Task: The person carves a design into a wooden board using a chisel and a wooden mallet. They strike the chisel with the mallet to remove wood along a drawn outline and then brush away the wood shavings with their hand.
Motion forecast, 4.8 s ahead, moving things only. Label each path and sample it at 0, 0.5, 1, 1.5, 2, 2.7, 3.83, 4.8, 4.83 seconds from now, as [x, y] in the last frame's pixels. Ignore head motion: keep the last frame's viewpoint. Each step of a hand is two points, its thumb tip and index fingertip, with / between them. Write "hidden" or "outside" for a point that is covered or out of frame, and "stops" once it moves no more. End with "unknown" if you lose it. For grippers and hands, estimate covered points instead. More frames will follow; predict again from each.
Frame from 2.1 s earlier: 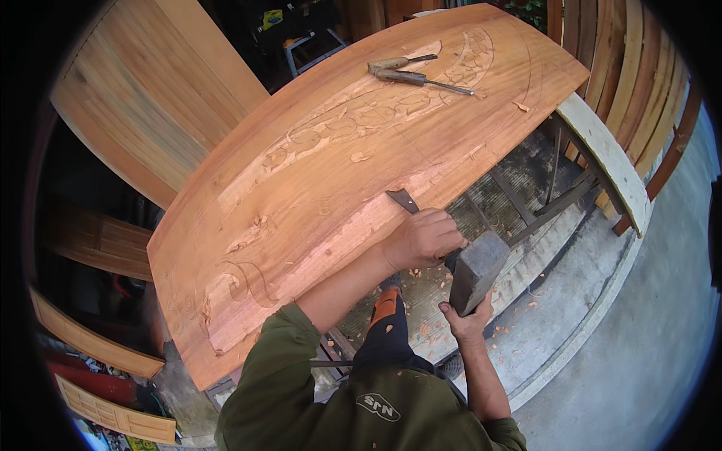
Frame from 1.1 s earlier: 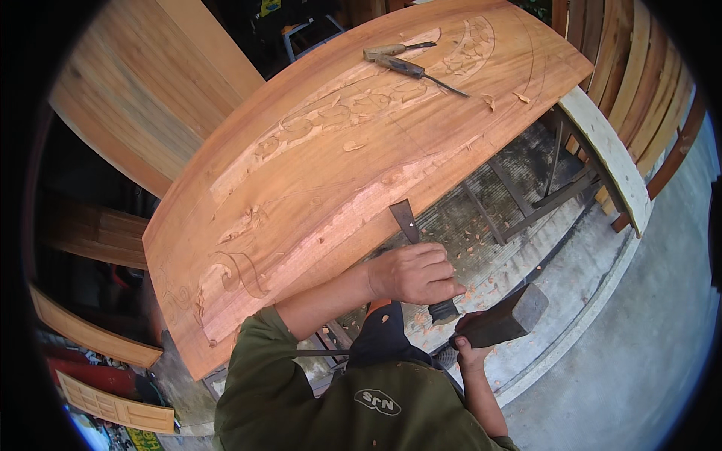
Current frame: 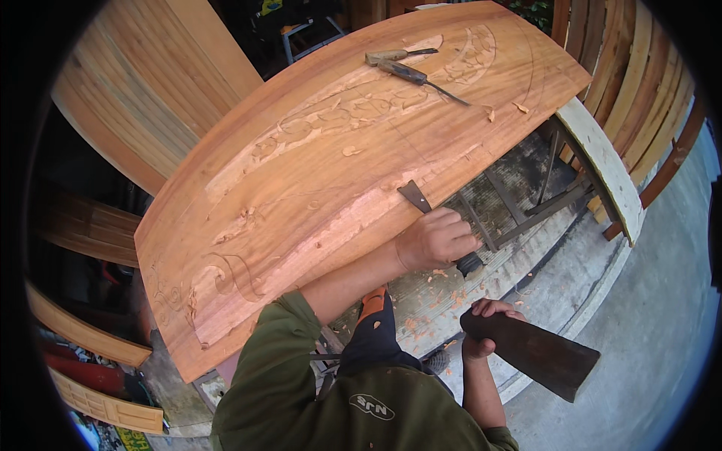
wide flat chisel with black handle: [441, 230] [436, 229] [435, 224] [429, 223] [417, 218] [427, 230] [427, 224] [442, 232] [442, 232]
dark wooden block mallet: [528, 350] [548, 353] [482, 271] [525, 344] [474, 275] [481, 282] [488, 296] [515, 317] [521, 322]
left hand: [473, 247]/[463, 244] [472, 246]/[459, 243] [466, 245]/[460, 241] [467, 244]/[449, 239] [452, 238]/[431, 236] [465, 248]/[447, 248] [459, 241]/[444, 237] [472, 254]/[460, 251] [473, 254]/[462, 251]
right hand: [472, 331]/[500, 298] [492, 355]/[514, 310] [445, 306]/[475, 280] [473, 343]/[496, 305] [433, 295]/[464, 277] [437, 314]/[467, 288] [436, 301]/[462, 278] [464, 332]/[487, 306] [469, 336]/[495, 307]

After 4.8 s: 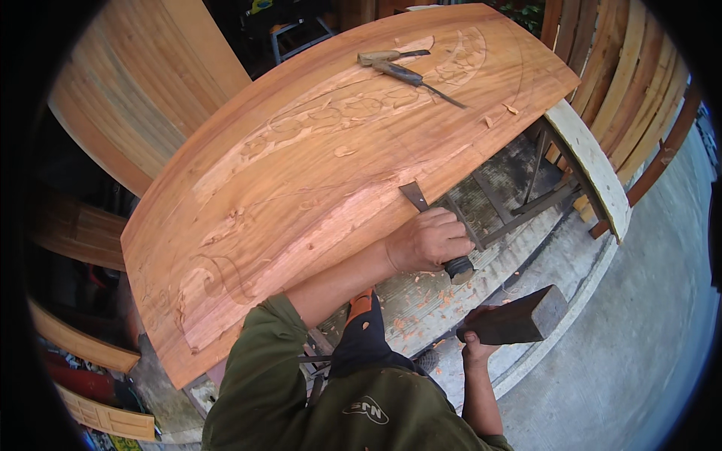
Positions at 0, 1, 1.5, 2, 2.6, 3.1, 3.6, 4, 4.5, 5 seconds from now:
wide flat chisel with black handle: [435, 232] [431, 220] [424, 217] [311, 198] [249, 295] [248, 292] [246, 283] [256, 267] hidden hidden
dark wooden block mallet: [513, 320] [484, 262] [476, 291] [489, 337] [481, 354] [475, 365] [453, 389] [475, 372] [474, 371] [493, 373]
left hand: [467, 253]/[456, 250] [464, 235]/[454, 232] [456, 234]/[441, 233] [341, 198]/[338, 186] [270, 286]/[263, 271] [267, 280]/[262, 268] [262, 273]/[258, 260] [271, 269]/[254, 257] [264, 264]/[252, 255] [267, 277]/[252, 265]
right hand: [463, 335]/[487, 305] [438, 294]/[470, 272] [426, 297]/[457, 278] [470, 357]/[485, 356] [458, 412]/[462, 415] [464, 377]/[476, 377] [446, 397]/[452, 400] [467, 389]/[465, 381] [459, 387]/[462, 371] [477, 386]/[475, 378]

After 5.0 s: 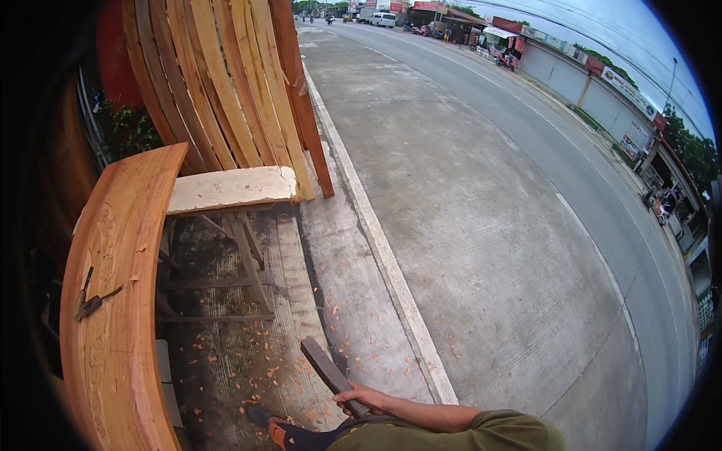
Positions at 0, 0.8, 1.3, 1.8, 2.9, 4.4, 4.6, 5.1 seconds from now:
dark wooden block mallet: [334, 378] [309, 373] [273, 382] [263, 397] [260, 364] [258, 381] [256, 379] [260, 383]
left hand: outside outside outside outside [136, 431]/[124, 429] [188, 417]/[179, 416] [196, 421]/[186, 419] [196, 422]/[188, 418]
right hand: [335, 399]/[336, 393] [319, 409]/[308, 389] [285, 419]/[275, 398] [270, 428]/[267, 412] [271, 416]/[266, 379] [274, 427]/[271, 404] [269, 426]/[267, 402] [255, 434]/[246, 385]

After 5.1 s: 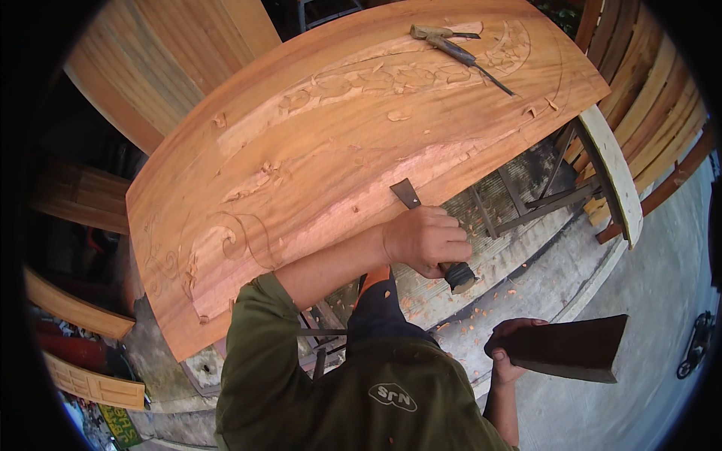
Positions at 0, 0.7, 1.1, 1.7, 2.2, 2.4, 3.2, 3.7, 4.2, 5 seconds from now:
wide flat chisel with black handle: [433, 235] [434, 234] [425, 230] [433, 226] [422, 222] [428, 219] [417, 213] [419, 212] [438, 221] [435, 210]
dark wooden block mallet: [558, 348] [502, 313] [487, 268] [503, 310] [484, 281] [490, 298] [476, 260] [505, 323] [557, 358] [526, 343]
left hand: [448, 264]/[457, 258] [460, 262]/[451, 253] [446, 254]/[445, 249] [446, 251]/[450, 248] [438, 244]/[445, 238] [441, 244]/[449, 237] [432, 234]/[441, 228] [437, 237]/[435, 230] [468, 246]/[458, 240] [460, 237]/[457, 230]
right hand: [488, 351]/[530, 317] [447, 304]/[476, 287] [444, 288]/[476, 275] [449, 295]/[477, 285] [443, 294]/[474, 286] [443, 286]/[476, 277] [441, 282]/[470, 273] [447, 303]/[474, 294] [497, 343]/[534, 320] [460, 307]/[494, 291]

